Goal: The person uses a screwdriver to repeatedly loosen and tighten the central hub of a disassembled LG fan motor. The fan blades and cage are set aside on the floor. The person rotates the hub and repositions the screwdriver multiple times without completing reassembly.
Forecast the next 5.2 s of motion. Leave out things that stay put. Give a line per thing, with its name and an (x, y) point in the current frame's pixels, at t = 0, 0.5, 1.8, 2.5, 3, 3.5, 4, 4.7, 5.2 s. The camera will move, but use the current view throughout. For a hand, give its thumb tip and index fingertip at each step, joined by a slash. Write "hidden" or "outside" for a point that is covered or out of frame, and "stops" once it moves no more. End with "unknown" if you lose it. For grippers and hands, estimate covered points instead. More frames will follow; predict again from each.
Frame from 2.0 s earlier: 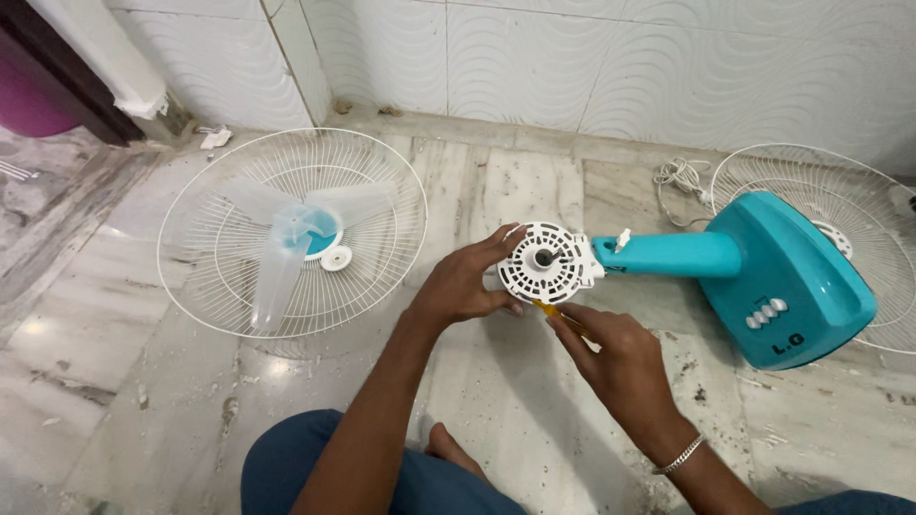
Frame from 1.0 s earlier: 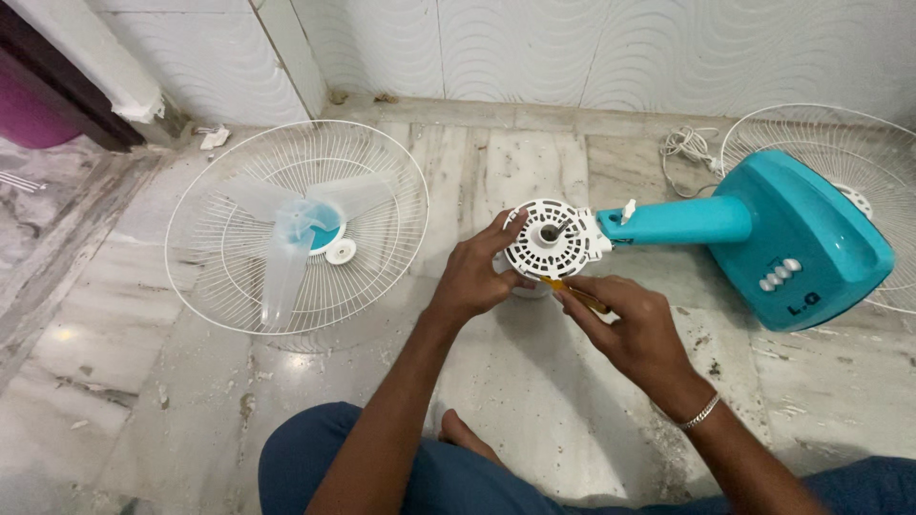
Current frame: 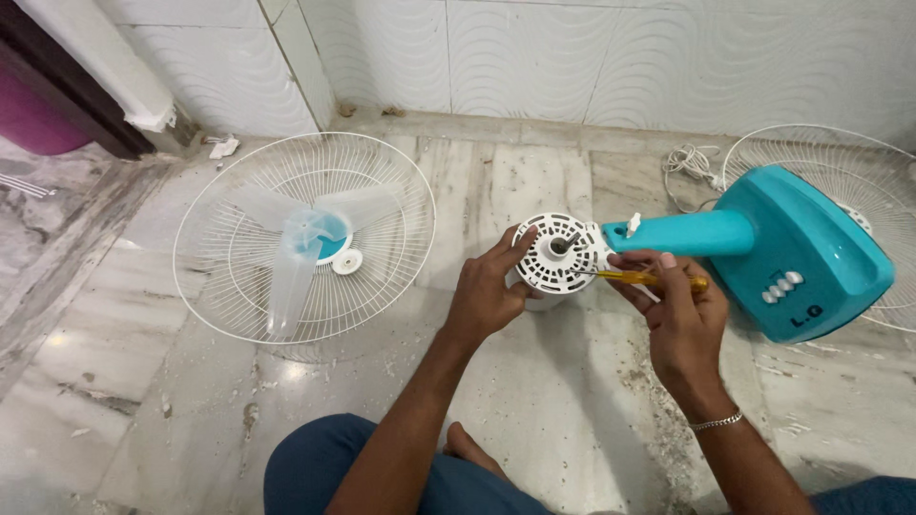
yellow-handled screwdriver: (647, 279) (617, 285) hidden (668, 285) (677, 248) (651, 251) (650, 253) (636, 237) (643, 253)
white round fan motor housing: (557, 256) (558, 255) (558, 257) (560, 259) (562, 265) (566, 270) stops
left hand: (540, 294)/(537, 225) (535, 289)/(540, 223) (523, 292)/(545, 228) (592, 322)/(530, 219) (586, 312)/(543, 222) (583, 305)/(548, 224) (598, 318)/(549, 226) (590, 310)/(555, 226) (589, 315)/(555, 229)
right hand: (669, 260)/(644, 262) (571, 299)/(618, 233) (550, 305)/(571, 240) (703, 237)/(674, 253) (684, 244)/(686, 239) (654, 255)/(658, 243) (647, 258)/(656, 245) (650, 245)/(650, 233) (660, 252)/(654, 249)

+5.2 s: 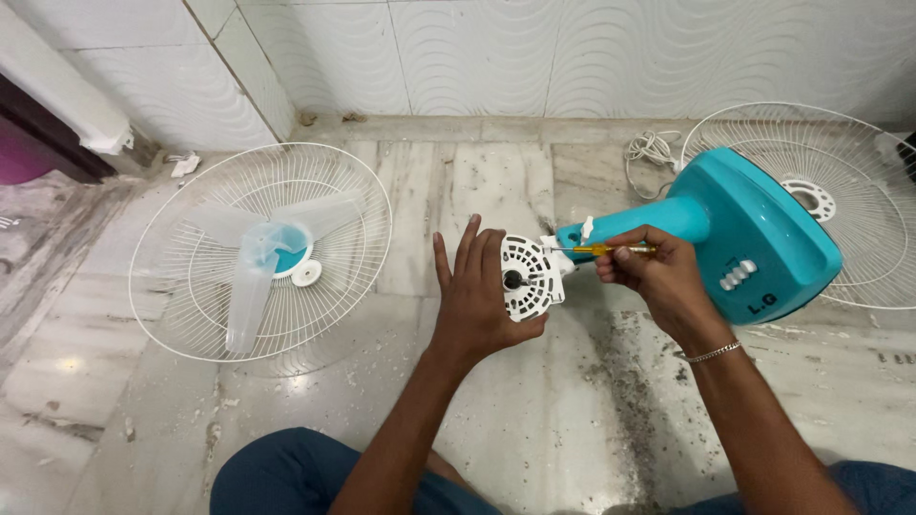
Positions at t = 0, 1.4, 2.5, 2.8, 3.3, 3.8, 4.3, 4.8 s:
yellow-handled screwdriver: (600, 250) (585, 225) (558, 238) (555, 235) (613, 232) (585, 229) (582, 227) (607, 222)
left hand: (544, 319)/(501, 233) (543, 317)/(527, 251) (520, 355)/(469, 227) (518, 344)/(474, 220) (516, 336)/(473, 232) (516, 340)/(473, 226) (518, 337)/(470, 221) (518, 337)/(476, 227)
right hand: (616, 249)/(610, 246) (606, 257)/(599, 232) (550, 285)/(559, 245) (549, 285)/(556, 246) (617, 244)/(625, 217) (579, 237)/(578, 214) (572, 228)/(572, 217) (597, 220)/(601, 202)

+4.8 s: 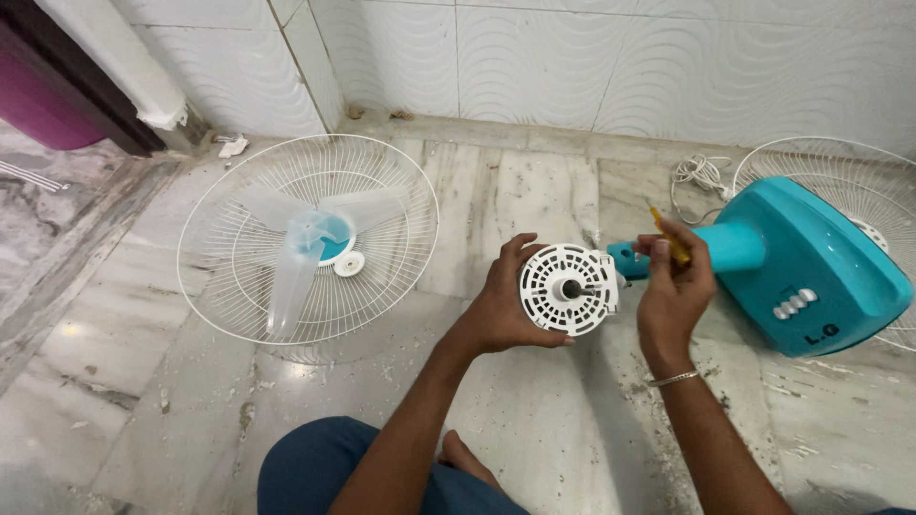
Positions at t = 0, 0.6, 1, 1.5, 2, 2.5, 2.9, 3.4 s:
yellow-handled screwdriver: (670, 239) (599, 247) (582, 245) (580, 240) (552, 215) (566, 215) (567, 214) (603, 202)
left hand: (570, 345)/(531, 233) (567, 345)/(526, 236) (569, 346)/(535, 242) (569, 348)/(538, 242) (565, 341)/(538, 247) (569, 344)/(538, 246) (569, 341)/(538, 251) (567, 341)/(534, 254)
right hand: (659, 236)/(664, 218) (593, 248)/(593, 239) (583, 239)/(581, 237) (565, 245)/(572, 238) (535, 228)/(557, 210) (558, 216)/(567, 206) (562, 212)/(567, 202) (620, 184)/(613, 180)

